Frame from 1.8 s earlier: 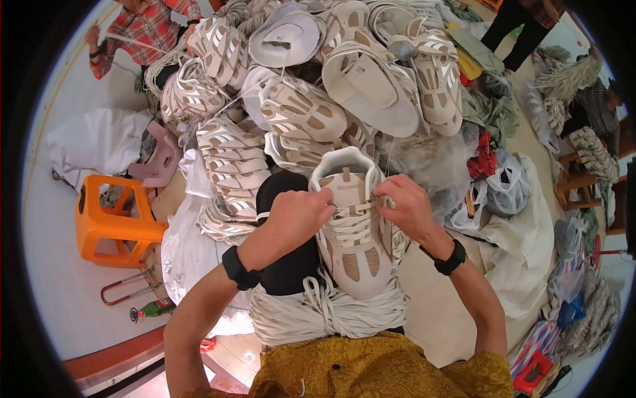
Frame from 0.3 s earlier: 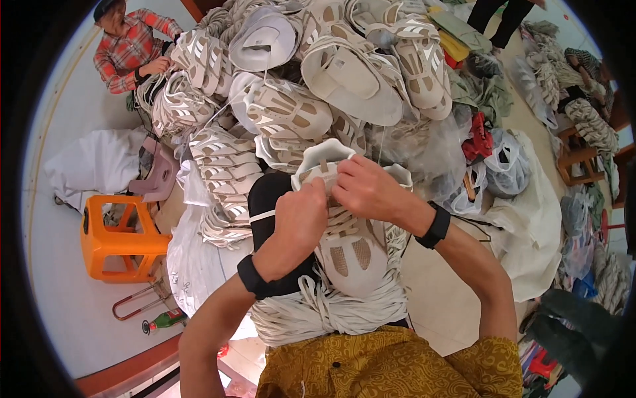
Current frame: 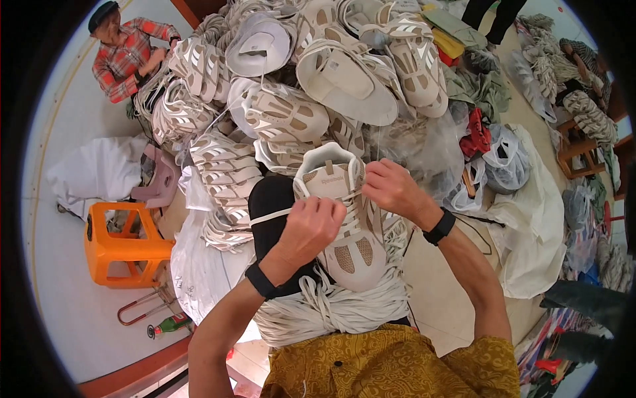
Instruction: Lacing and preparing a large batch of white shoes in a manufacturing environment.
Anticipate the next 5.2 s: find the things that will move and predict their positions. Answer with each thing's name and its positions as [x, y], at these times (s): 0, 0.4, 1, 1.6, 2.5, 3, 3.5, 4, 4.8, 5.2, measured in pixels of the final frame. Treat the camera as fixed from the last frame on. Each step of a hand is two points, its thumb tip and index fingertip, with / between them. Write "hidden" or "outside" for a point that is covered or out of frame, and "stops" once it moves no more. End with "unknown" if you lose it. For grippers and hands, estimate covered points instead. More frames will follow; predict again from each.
flat cream shoelace: [345, 219] [339, 214] [338, 215] [335, 212] [339, 210] [332, 220] [338, 216] [335, 221] [337, 225] [333, 220]
left hand: [325, 212]/[327, 208] [307, 212]/[307, 187] [249, 219]/[255, 216] [200, 195]/[212, 184] [153, 218]/[157, 212] [309, 213]/[308, 209] [316, 218]/[314, 210] [316, 218]/[308, 214] [344, 198]/[344, 199] [303, 211]/[303, 220]
right hand: [372, 190]/[374, 188] [385, 171]/[382, 170] [383, 177]/[373, 163] [474, 144]/[464, 132] [507, 134]/[504, 122] [337, 217]/[332, 213] [356, 207]/[349, 205] [364, 212]/[365, 207] [363, 204]/[366, 202] [359, 204]/[361, 194]

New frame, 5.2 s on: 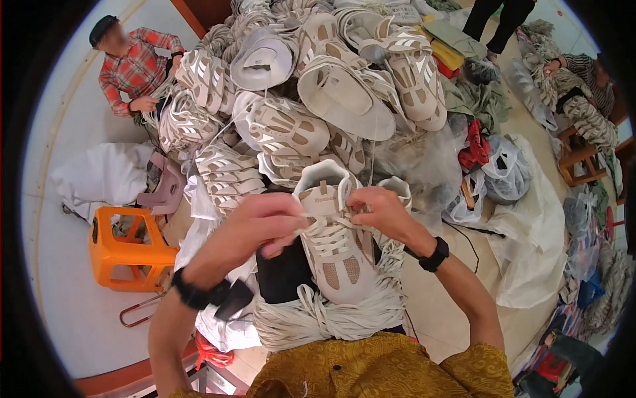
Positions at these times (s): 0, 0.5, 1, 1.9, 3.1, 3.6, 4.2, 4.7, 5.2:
left hand: [299, 225]/[300, 233] [190, 176]/[200, 167] [121, 223]/[123, 217] [273, 200]/[276, 195] [298, 218]/[297, 211] [301, 220]/[302, 210] [308, 223]/[300, 219] [305, 213]/[305, 215] [328, 197]/[328, 196]
right hand: [356, 218]/[357, 207] [425, 143]/[413, 148] [523, 130]/[515, 127] [372, 197]/[371, 192] [326, 236]/[328, 231] [329, 238]/[330, 231] [337, 227]/[334, 219] [385, 193]/[377, 196] [360, 213]/[358, 209]

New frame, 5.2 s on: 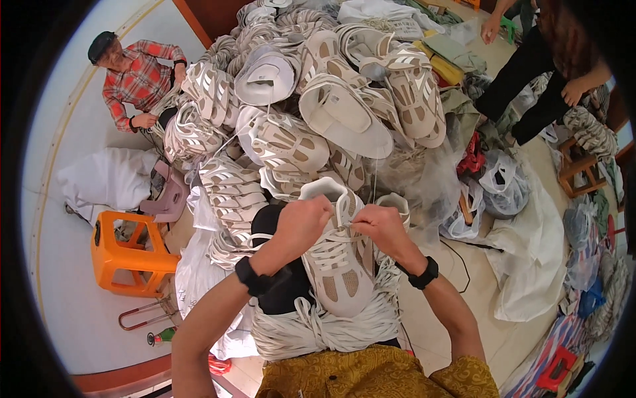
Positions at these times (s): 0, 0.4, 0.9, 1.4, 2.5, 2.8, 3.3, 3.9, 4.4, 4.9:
flat cream shoelace: [331, 248] [332, 249] [326, 250] [315, 245] [317, 240] [321, 236] [325, 240] [325, 242] [325, 243] [330, 238]
left hand: [325, 211]/[325, 211] [337, 221]/[341, 218] [333, 226]/[330, 225] [256, 243]/[266, 243] [188, 210]/[189, 203] [193, 199]/[197, 189] [296, 225]/[299, 225] [298, 225]/[300, 224] [298, 227]/[296, 225] [302, 232]/[306, 218]
right hand: [356, 227]/[355, 224] [352, 223]/[358, 224] [351, 226]/[351, 219] [340, 240]/[338, 230] [474, 202]/[463, 199] [474, 167]/[463, 168] [323, 229]/[322, 223] [324, 235]/[326, 232] [340, 237]/[335, 231] [401, 211]/[393, 206]

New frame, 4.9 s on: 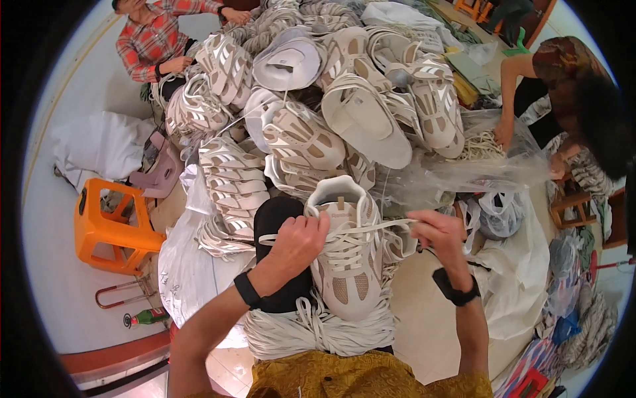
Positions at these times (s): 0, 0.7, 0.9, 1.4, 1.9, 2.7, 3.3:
left hand: [313, 232]/[321, 217] [313, 224]/[304, 228] [314, 227]/[311, 226] [334, 210]/[329, 211] [350, 214]/[353, 212] [291, 207]/[292, 214] [294, 122]/[295, 118]
right hand: [418, 224]/[411, 218] [365, 217]/[368, 219] [357, 224]/[360, 224] [358, 222]/[360, 220] [367, 215]/[373, 217] [376, 239]/[365, 220] [375, 246]/[370, 224]

